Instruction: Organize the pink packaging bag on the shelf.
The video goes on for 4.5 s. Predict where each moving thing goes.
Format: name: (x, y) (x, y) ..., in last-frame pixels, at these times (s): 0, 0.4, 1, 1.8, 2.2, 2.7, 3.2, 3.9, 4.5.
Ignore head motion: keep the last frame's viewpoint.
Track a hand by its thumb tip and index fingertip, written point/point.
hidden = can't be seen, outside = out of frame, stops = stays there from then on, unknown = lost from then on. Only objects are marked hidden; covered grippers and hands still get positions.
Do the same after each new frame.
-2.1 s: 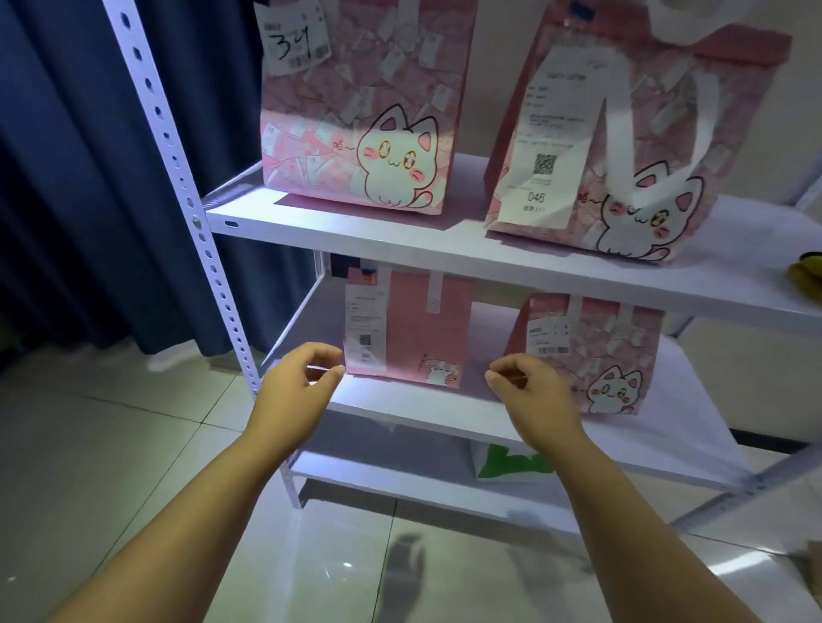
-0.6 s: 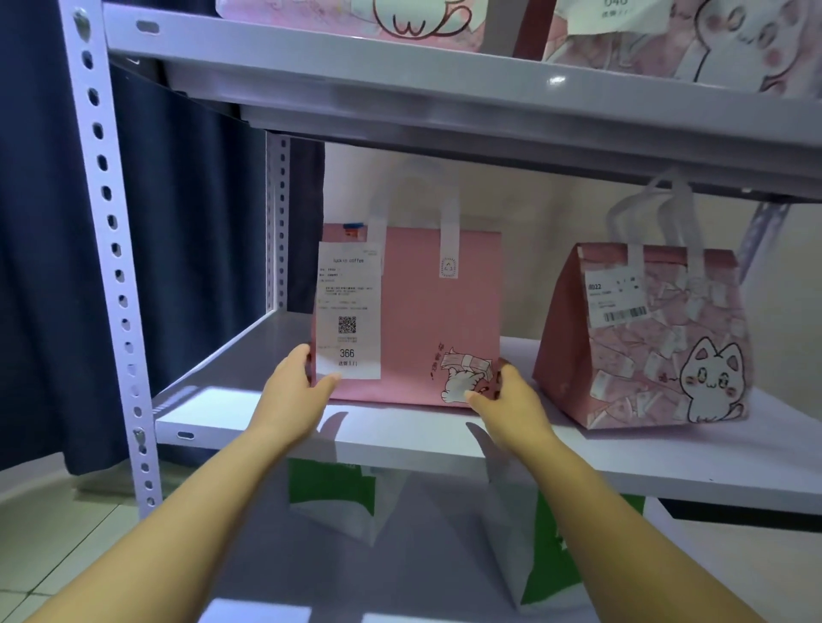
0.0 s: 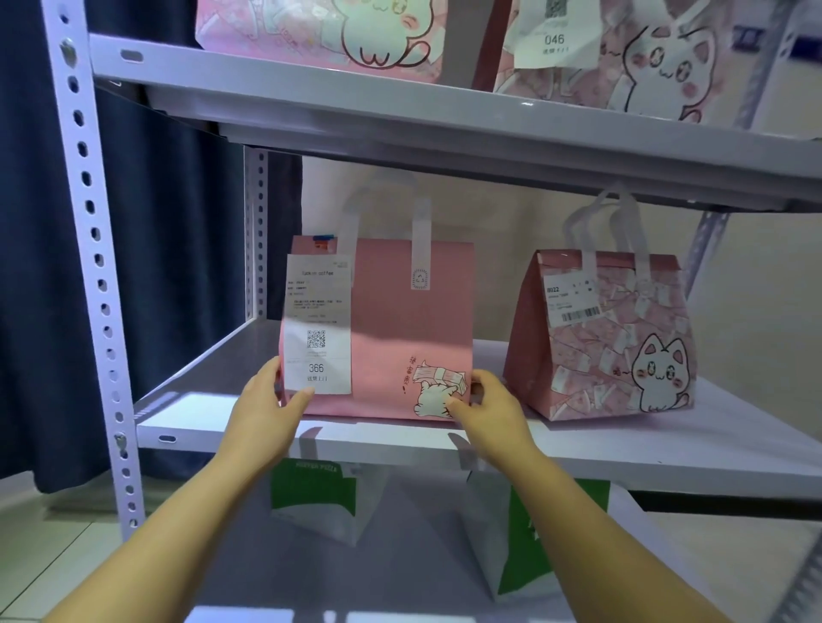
pink patterned cat bag with J8022 label: (608, 334) (608, 334) (608, 334) (602, 338) (600, 339) (669, 351) (680, 358) stops
left hand: (310, 386)/(302, 360) (294, 387)/(275, 357) (462, 394)/(456, 379) (582, 393)/(584, 374) (573, 395)/(566, 371) (641, 412)/(630, 377) (631, 428)/(614, 404) (507, 550)/(508, 542) (534, 556)/(523, 545)
right hand: (451, 401)/(452, 377) (457, 392)/(470, 367) (569, 401)/(571, 395) (659, 406)/(722, 377) (661, 405)/(681, 389) (741, 424)/(758, 408) (757, 425)/(776, 403) (589, 537)/(597, 536) (614, 562)/(619, 552)

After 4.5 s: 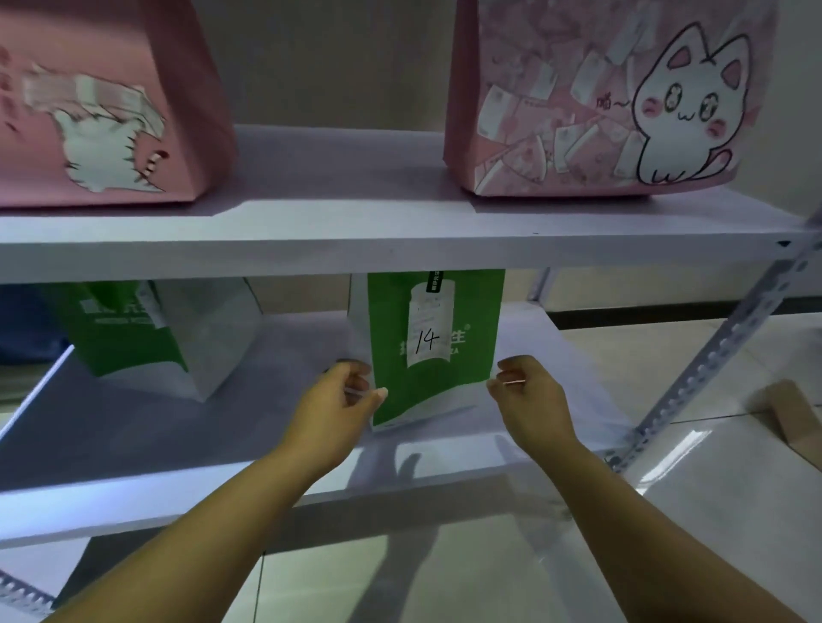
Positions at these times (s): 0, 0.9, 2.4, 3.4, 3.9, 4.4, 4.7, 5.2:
plain pink bag with receipt 366: (103, 96) (103, 96) (103, 96) (103, 96) (103, 96) (163, 37) (177, 61) (310, 53)
green pizza bag marked 14: (430, 344) (408, 371) hidden hidden hidden hidden hidden hidden
left hand: (382, 384)/(370, 374) (344, 399)/(349, 393) unknown
right hand: (489, 376)/(497, 365) (475, 395)/(473, 398) outside unknown

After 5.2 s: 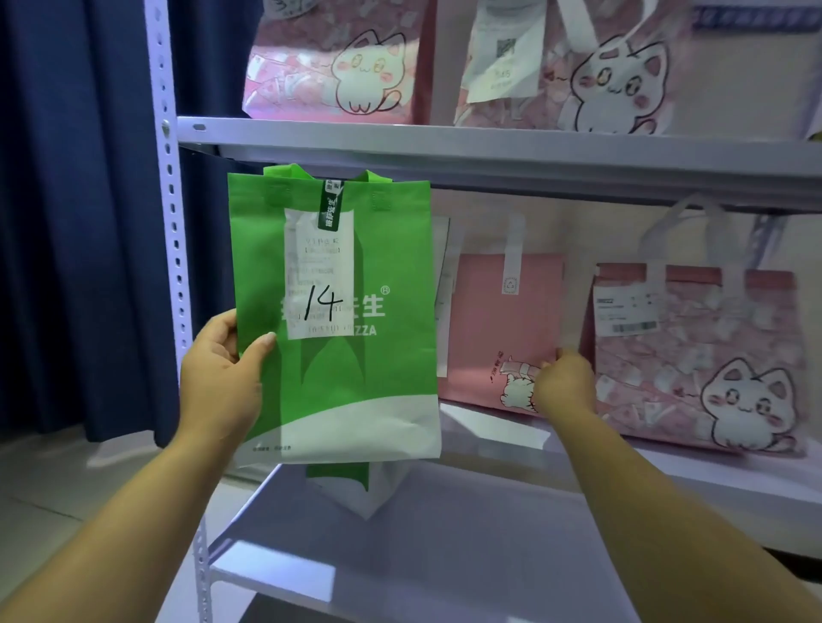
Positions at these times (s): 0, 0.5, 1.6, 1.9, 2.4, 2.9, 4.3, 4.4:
plain pink bag with receipt 366: (498, 331) (517, 339) stops
green pizza bag marked 14: (335, 319) (339, 309) (356, 318) (368, 313) (379, 302) stops
green Mister Pizza bag with barcode label: (356, 486) (356, 486) (356, 486) (356, 486) (356, 486) (356, 486) (354, 455) (355, 460)
left hand: (269, 333)/(264, 307) (251, 325)/(248, 301) (259, 319)/(257, 306) (269, 309)/(250, 329) (269, 329)/(271, 323) (270, 388)/(263, 380) (312, 470)/(310, 456) (312, 475)/(309, 459)
right hand: (555, 374)/(550, 362) (480, 324)/(493, 314) (357, 335)/(356, 327) (365, 339)/(368, 324) (371, 343)/(371, 338) (350, 381)/(347, 379) (383, 484)/(375, 488) (383, 492)/(375, 496)

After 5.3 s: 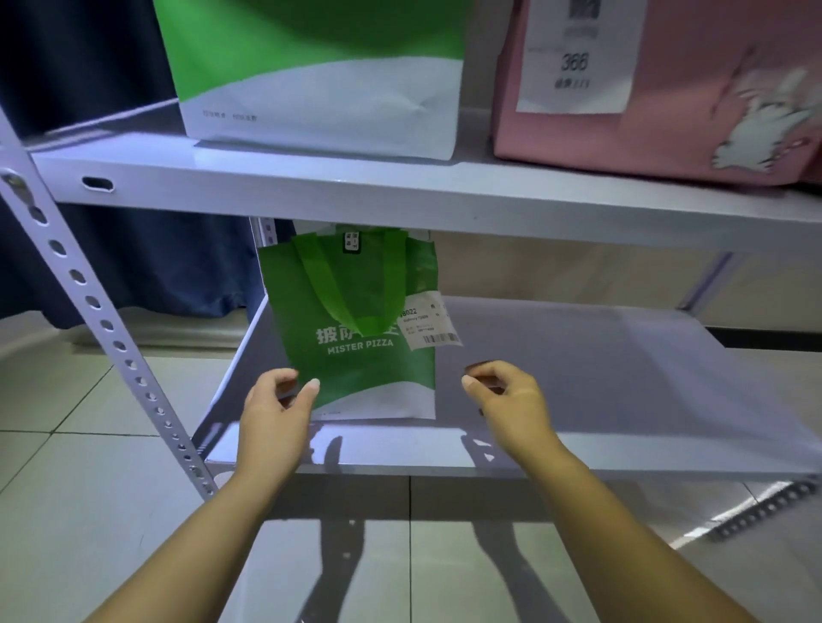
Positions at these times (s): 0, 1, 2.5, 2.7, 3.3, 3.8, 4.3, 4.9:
pink patterned cat bag with J8022 label: outside outside outside outside (662, 417) (561, 354) (558, 348) (549, 336)
left hand: (313, 379)/(298, 371) outside outside outside (612, 447)/(622, 432) (485, 381)/(487, 369) (476, 390)/(480, 382) (496, 382)/(491, 368)
right hand: (466, 375)/(465, 371) outside outside outside outside (653, 398)/(651, 387) (640, 388)/(642, 384) (639, 379)/(644, 368)

